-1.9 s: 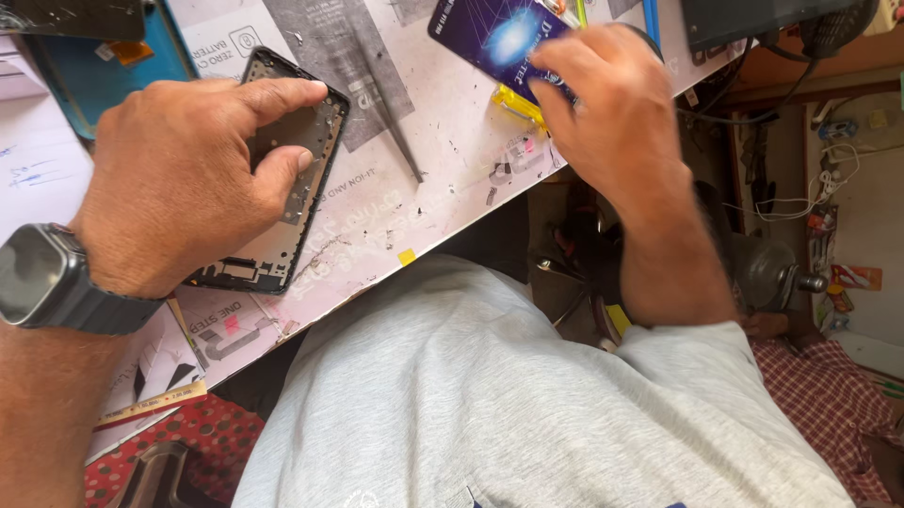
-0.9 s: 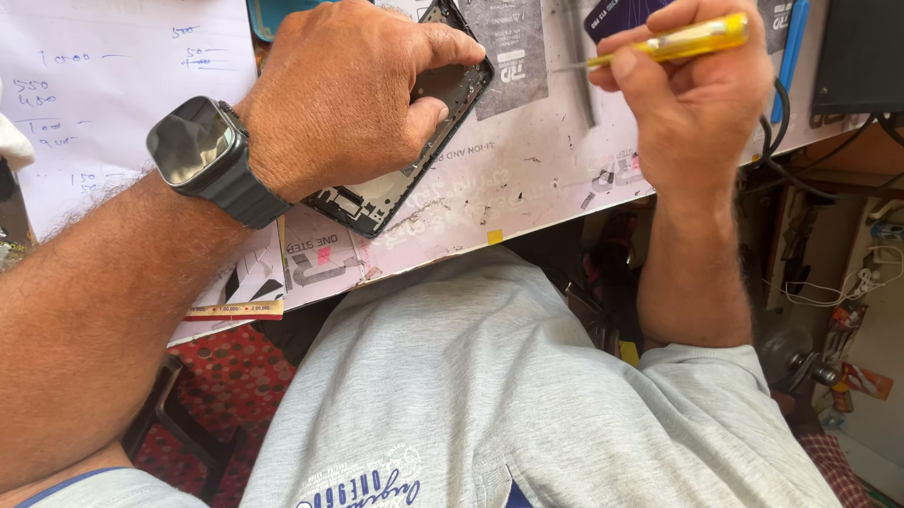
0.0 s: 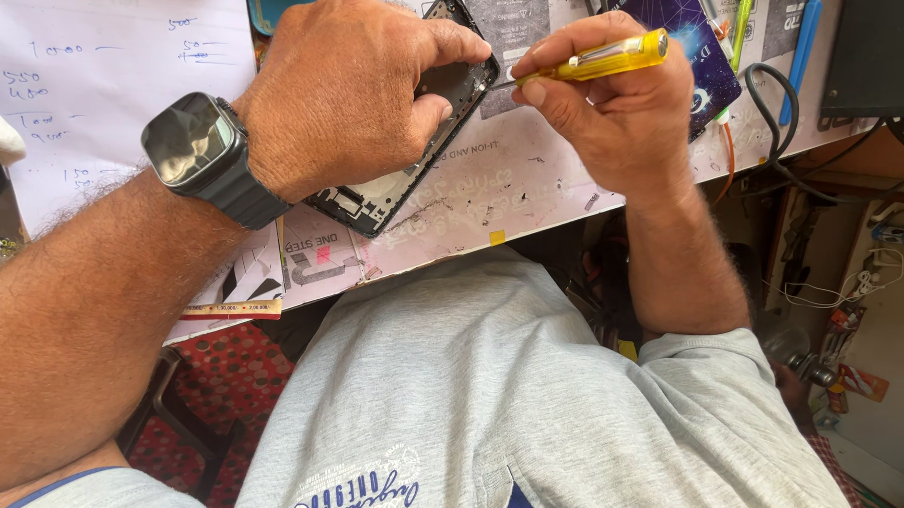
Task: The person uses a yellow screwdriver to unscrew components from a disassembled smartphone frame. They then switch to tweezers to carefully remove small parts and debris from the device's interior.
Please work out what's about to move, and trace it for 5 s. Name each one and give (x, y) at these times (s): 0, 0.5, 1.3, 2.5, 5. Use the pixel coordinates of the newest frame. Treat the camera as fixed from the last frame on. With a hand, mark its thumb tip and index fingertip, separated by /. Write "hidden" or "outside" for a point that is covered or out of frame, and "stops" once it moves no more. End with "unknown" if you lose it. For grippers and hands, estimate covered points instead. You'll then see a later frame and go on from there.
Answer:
yellow screwdriver: (593, 63) (568, 17) (555, 11) (582, 75) (489, 166)
left hand: (444, 99)/(482, 43) (437, 105)/(478, 47) (443, 107)/(481, 46) (435, 108)/(463, 46) (444, 98)/(466, 51)
right hand: (526, 81)/(543, 61) (530, 46)/(554, 22) (522, 33)/(536, 37) (514, 98)/(595, 28) (448, 175)/(464, 151)

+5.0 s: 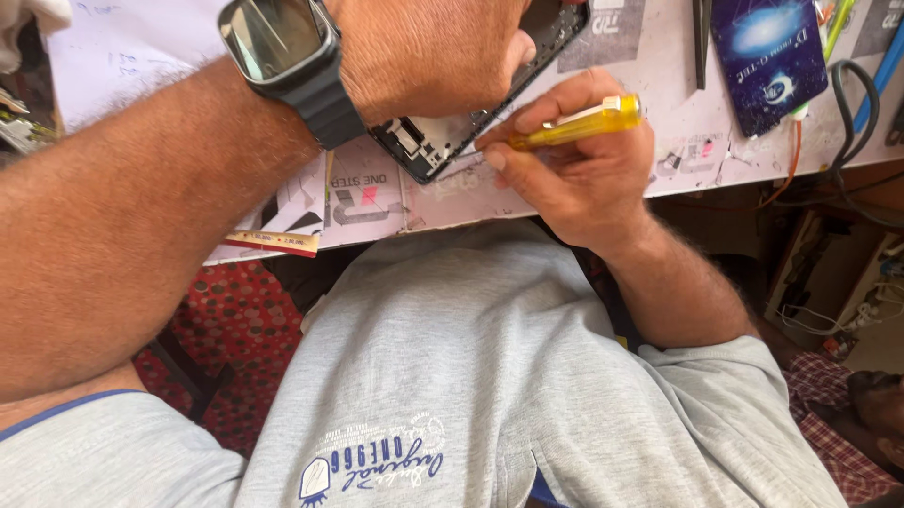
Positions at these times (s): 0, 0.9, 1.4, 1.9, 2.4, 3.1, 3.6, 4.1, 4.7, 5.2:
yellow screwdriver: (562, 131) (567, 130) (550, 141) (530, 128) (547, 131) (540, 138) (544, 138) (539, 138) (537, 97) (541, 97)
black smartphone frame: (473, 106) (470, 107) (467, 106) (460, 104) (470, 104) (461, 110) (464, 109) (458, 110) stops
left hand: (519, 53)/(553, 4) (518, 80)/(518, 67) (516, 76)/(506, 66) (518, 72)/(507, 59) (521, 73)/(512, 58) (517, 77)/(511, 59) (520, 80)/(516, 59) (515, 79)/(512, 63) stops
right hand: (515, 135)/(539, 111) (506, 136)/(533, 114) (489, 152)/(520, 131) (471, 138)/(515, 126) (483, 147)/(526, 137) (469, 153)/(518, 134) (474, 158)/(523, 141) (474, 152)/(521, 131) (471, 130)/(515, 113) (480, 138)/(512, 111)

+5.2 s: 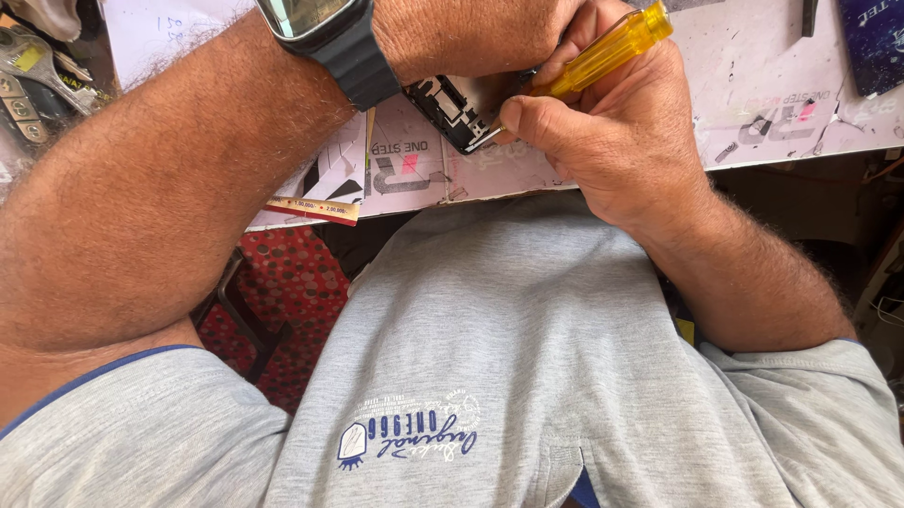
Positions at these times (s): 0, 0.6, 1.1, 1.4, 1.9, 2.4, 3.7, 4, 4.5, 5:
yellow screwdriver: (588, 66) (636, 155) (464, 184) (458, 181) (476, 184) (522, 186) (473, 208) (471, 207) (474, 208) (659, 140)
black smartphone frame: (494, 85) (503, 79) (514, 83) (510, 78) (513, 64) (515, 75) (517, 81) (520, 79) (520, 73) (514, 85)
left hand: (559, 47)/(554, 33) (563, 41)/(558, 27) (568, 37)/(563, 26) (569, 38)/(563, 26) (564, 50)/(555, 41) (571, 43)/(562, 35) (572, 45)/(559, 42) (572, 42)/(558, 40) (573, 35)/(560, 33) (571, 30)/(556, 35)
right hand: (518, 113)/(554, 82) (533, 160)/(531, 140) (481, 161)/(478, 144) (481, 162)/(479, 139) (488, 149)/(500, 132) (523, 152)/(534, 123) (493, 160)/(481, 134) (483, 158)/(486, 131) (476, 154)/(492, 129) (619, 90)/(660, 82)

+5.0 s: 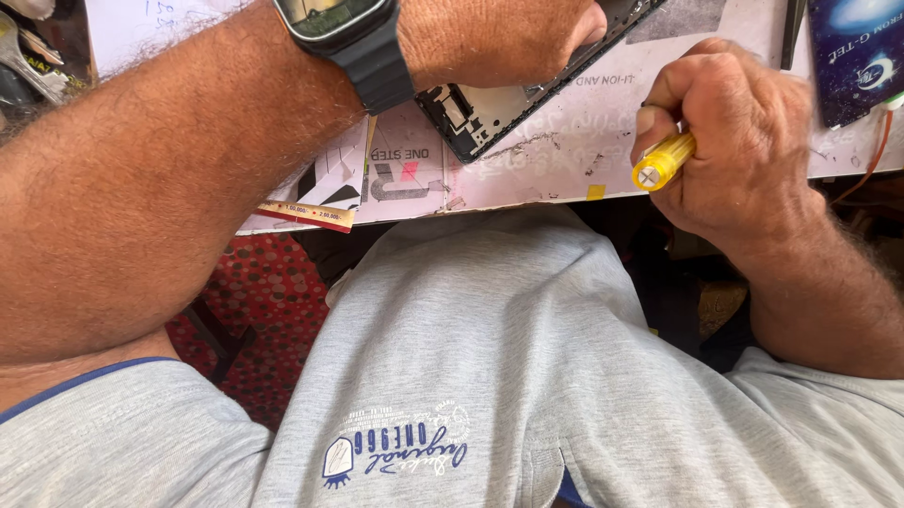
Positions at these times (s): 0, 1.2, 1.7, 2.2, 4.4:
yellow screwdriver: (668, 157) hidden (726, 147) (652, 167) (623, 16)
left hand: (580, 42)/(564, 45) (599, 27)/outside unknown

